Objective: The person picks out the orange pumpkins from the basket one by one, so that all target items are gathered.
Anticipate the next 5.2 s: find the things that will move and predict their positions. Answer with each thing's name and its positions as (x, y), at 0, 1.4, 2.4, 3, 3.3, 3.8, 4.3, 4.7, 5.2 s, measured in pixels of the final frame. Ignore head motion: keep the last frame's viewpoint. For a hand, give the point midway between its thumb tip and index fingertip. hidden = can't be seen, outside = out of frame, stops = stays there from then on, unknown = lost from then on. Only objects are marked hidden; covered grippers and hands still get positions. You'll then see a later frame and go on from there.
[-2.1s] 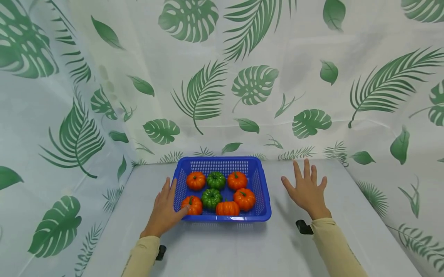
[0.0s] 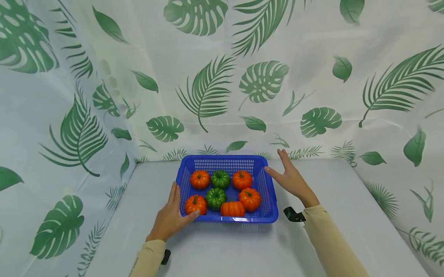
orange toy pumpkin: (242, 180) (242, 180) (242, 180) (240, 179) (240, 179) (240, 178) (240, 177) (241, 173) (243, 171)
right hand: (279, 158) (253, 160) (246, 169) (245, 175) (245, 176) (244, 176) (246, 173) (246, 169) (247, 167)

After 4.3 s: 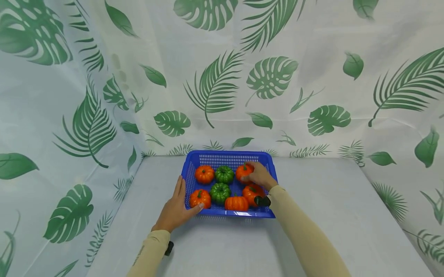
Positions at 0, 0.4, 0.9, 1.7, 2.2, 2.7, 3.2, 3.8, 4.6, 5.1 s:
orange toy pumpkin: (245, 174) (246, 169) (248, 168) (260, 163) (274, 164) (289, 163) (294, 167) (290, 175) (289, 179) (289, 180)
right hand: (251, 170) (251, 166) (253, 164) (264, 161) (279, 161) (294, 161) (299, 164) (296, 172) stops

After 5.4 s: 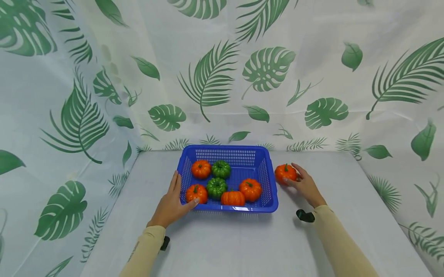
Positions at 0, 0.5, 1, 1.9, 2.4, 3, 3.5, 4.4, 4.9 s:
right hand: (294, 170) (304, 165) (307, 152) (274, 155) (257, 168) (251, 181) (251, 189) stops

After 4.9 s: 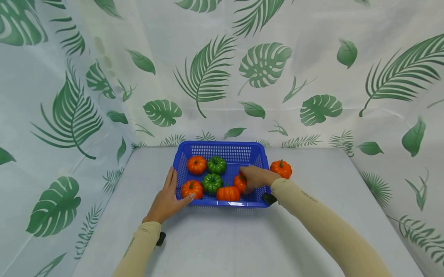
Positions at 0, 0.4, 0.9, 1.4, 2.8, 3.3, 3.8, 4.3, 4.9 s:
orange toy pumpkin: (242, 183) (242, 181) (240, 174) (240, 172) (252, 167) (264, 167) (280, 169) (289, 177) (285, 188)
right hand: (248, 183) (246, 180) (245, 173) (244, 171) (257, 165) (269, 165) (285, 166) (293, 174) (290, 186)

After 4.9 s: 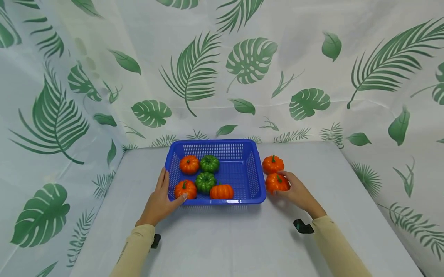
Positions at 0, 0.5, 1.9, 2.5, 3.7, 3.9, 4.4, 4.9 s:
right hand: (283, 181) (282, 184) (290, 179) (294, 171) (276, 157) (269, 157) (255, 160) (245, 166)

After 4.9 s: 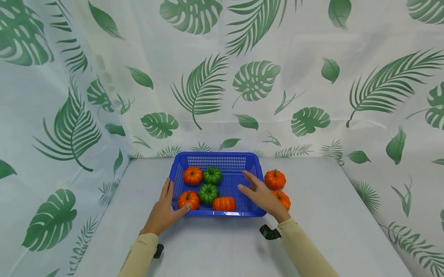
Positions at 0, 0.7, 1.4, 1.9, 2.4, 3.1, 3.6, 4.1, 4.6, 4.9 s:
orange toy pumpkin: (224, 205) (224, 205) (224, 205) (224, 204) (223, 203) (223, 203) (224, 199) (229, 192) (235, 190) (240, 189)
right hand: (248, 177) (238, 184) (233, 192) (230, 197) (231, 200) (231, 199) (233, 194) (238, 189) (245, 187) (249, 186)

